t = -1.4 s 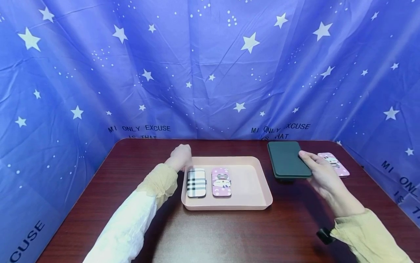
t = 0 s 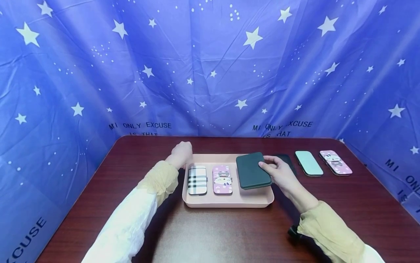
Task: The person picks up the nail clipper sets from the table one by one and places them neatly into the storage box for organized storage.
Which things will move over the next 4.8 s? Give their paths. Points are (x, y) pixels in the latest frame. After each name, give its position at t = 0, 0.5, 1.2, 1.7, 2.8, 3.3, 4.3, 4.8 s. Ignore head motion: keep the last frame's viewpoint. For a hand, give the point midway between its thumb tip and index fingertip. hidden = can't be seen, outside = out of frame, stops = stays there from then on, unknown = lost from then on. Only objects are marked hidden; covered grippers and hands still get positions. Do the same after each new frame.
large dark green nail clipper case: (253, 170) (248, 175) (243, 176) (244, 177) (246, 180) stops
right hand: (268, 160) (261, 164) (256, 166) (254, 166) (252, 176) (253, 171) (261, 147) (276, 147)

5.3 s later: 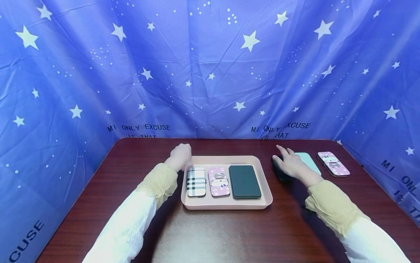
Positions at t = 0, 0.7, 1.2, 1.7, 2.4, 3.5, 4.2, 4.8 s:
black nail clipper case: (281, 172) (282, 168) (283, 168) (283, 168) (283, 167) (280, 163) (272, 155) (262, 154)
right hand: (281, 151) (292, 163) (290, 167) (289, 166) (291, 165) (287, 159) (280, 151) (271, 148)

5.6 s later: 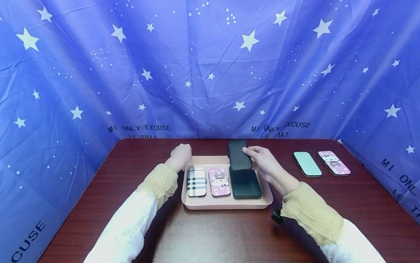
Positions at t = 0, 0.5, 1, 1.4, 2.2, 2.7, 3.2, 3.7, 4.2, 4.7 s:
black nail clipper case: (240, 156) (226, 158) (212, 167) (205, 175) (197, 178) stops
right hand: (248, 150) (234, 152) (220, 161) (213, 168) (205, 171) (205, 172) (204, 173) (205, 175) (205, 178) (208, 177)

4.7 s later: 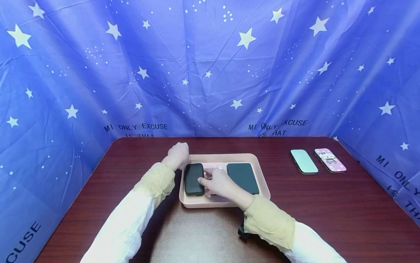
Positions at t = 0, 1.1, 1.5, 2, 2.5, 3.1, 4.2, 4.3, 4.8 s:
right hand: (206, 176) (209, 165) (228, 152) unknown

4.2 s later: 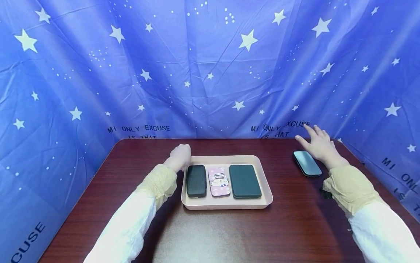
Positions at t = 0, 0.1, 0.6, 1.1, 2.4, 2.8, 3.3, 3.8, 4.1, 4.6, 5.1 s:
mint green nail clipper case: (307, 164) (307, 164) (307, 164) (305, 163) (307, 163) (306, 162) (306, 162) (306, 162) (308, 162) (307, 161) (304, 156)
right hand: (307, 129) (306, 132) (308, 145) (314, 158) (316, 161) (315, 161) (316, 159) (318, 158) (319, 159) (317, 158) (314, 152)

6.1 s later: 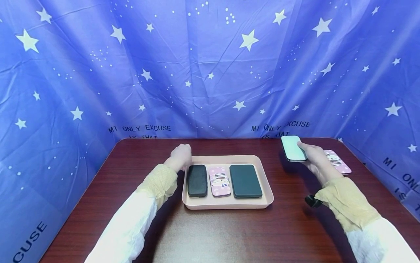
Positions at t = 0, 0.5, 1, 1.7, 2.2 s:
mint green nail clipper case: (294, 148) (287, 146) (279, 142) (266, 142) (254, 144)
right hand: (303, 143) (296, 140) (288, 136) (275, 136) (262, 138)

